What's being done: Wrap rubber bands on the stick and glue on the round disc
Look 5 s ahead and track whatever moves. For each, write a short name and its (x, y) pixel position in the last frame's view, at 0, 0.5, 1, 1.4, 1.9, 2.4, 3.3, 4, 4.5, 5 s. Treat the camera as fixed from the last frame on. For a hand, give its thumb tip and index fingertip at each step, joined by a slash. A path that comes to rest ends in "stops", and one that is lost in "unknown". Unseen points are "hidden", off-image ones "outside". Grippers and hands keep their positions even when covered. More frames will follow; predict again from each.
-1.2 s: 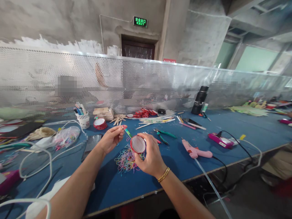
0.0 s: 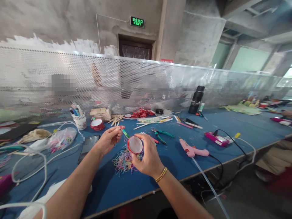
red-rimmed white disc with colorful stick: (135, 144) (138, 137) (134, 136) (133, 134) (128, 132) (124, 132) (124, 133) (128, 133) stops
left hand: (120, 129)/(123, 127) (125, 134)/(128, 131) (129, 138)/(128, 140) (129, 135)/(126, 138) (125, 132)/(123, 136) (123, 130)/(121, 134) (120, 127)/(117, 129) (119, 127)/(117, 128) (121, 127)/(119, 129) (121, 127)/(120, 128)
right hand: (135, 154)/(137, 136) (136, 145)/(142, 130) (133, 143)/(139, 129) (158, 121)/(166, 113) (147, 127)/(150, 121) (121, 137)/(126, 122) (120, 137)/(128, 127) (142, 129)/(149, 120) (149, 131)/(158, 126) (140, 126)/(144, 122)

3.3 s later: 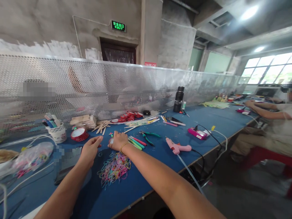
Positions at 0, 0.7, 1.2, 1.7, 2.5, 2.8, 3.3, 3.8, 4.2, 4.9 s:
left hand: (104, 136)/(103, 138) (104, 136)/(103, 137) (106, 136)/(105, 137) (106, 136)/(105, 136) (105, 134)/(107, 134) (109, 154)/(111, 153) (113, 147)/(109, 150) (112, 154)/(111, 154) (115, 153)/(115, 148) (132, 163)/(128, 150)
right hand: (107, 146)/(115, 135) (128, 135)/(135, 125) (137, 136)/(146, 130) (127, 132)/(130, 127) (124, 143)/(122, 143) (124, 151)/(123, 149) (127, 142)/(125, 141) (127, 142)/(124, 142) (120, 149)/(116, 145) (139, 132)/(136, 130)

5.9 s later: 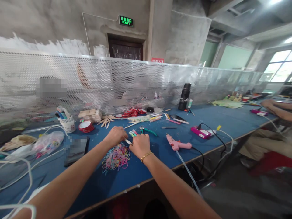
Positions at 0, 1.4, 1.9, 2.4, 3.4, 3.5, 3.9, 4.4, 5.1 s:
red-rimmed white disc with colorful stick: (117, 134) (117, 134) (117, 134) (120, 135) (103, 132) (103, 132) hidden hidden hidden
red-rimmed white disc: (119, 116) (119, 116) (119, 116) (119, 116) (119, 116) (119, 116) (119, 116) (119, 116) (118, 110)
right hand: (132, 143)/(134, 142) (130, 128)/(132, 130) (133, 126)/(133, 128) (132, 127)/(132, 127) (131, 126)/(131, 126) (131, 126)/(131, 126) (131, 126)/(131, 125) (134, 121)/(134, 121) (127, 125)/(127, 125)

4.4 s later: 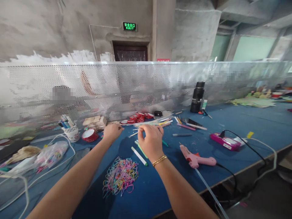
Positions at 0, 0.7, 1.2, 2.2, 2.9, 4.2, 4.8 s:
red-rimmed white disc: (124, 122) (123, 116) (121, 112) (123, 143) (114, 141) (115, 148) (118, 154)
left hand: (123, 129)/(121, 129) (125, 121)/(124, 122) (121, 115)/(121, 117) (122, 139)/(123, 134) (105, 133)/(117, 133) (119, 139)/(120, 136) (127, 148)/(124, 146)
right hand: (140, 131)/(140, 130) (132, 135)/(132, 136) (134, 133)/(133, 129) (142, 139)/(141, 141) (135, 150)/(137, 150) (123, 141)/(125, 141) (127, 144)/(128, 144)

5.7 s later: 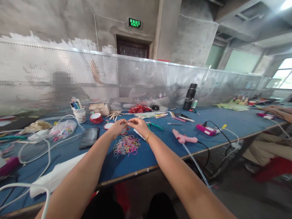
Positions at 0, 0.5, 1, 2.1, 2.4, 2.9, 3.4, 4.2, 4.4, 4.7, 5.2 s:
red-rimmed white disc: (123, 130) (123, 126) (123, 124) (124, 124) (125, 124) (126, 125) (126, 124) (127, 126) stops
left hand: (132, 123)/(128, 124) (126, 125)/(125, 125) (127, 121)/(126, 119) (126, 122)/(123, 118) (126, 122)/(126, 119) (128, 122)/(127, 120) (128, 121)/(126, 120) (130, 122)/(128, 122) (132, 126)/(129, 125) (130, 126)/(128, 125) (129, 125)/(128, 123)
right hand: (128, 124)/(130, 123) (131, 122)/(131, 124) (129, 124)/(131, 112) (126, 131)/(128, 113) (126, 133)/(127, 116) (126, 134)/(126, 118) (126, 133)/(127, 118) (129, 125)/(128, 123) (130, 123)/(130, 124) (130, 122)/(130, 122) (130, 122)/(129, 121)

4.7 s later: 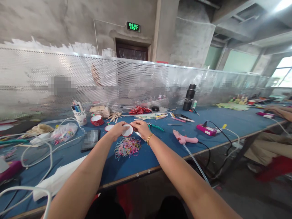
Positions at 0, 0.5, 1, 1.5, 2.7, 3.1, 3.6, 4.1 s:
red-rimmed white disc: (128, 130) (127, 129) (128, 130) (128, 128) (131, 127) (131, 126) (132, 123) (133, 121)
left hand: (131, 127)/(129, 126) (130, 127)/(129, 125) (131, 128)/(130, 127) (131, 125)/(129, 123) (133, 131)/(134, 120) (129, 131)/(133, 119) (127, 119)/(127, 125) (134, 130)/(132, 131)
right hand: (131, 123)/(131, 124) (131, 123)/(130, 123) (130, 124)/(130, 125) (131, 124)/(133, 126) (134, 126)/(135, 128) (134, 125)/(137, 126) (137, 123)/(139, 125) (138, 122)/(139, 124)

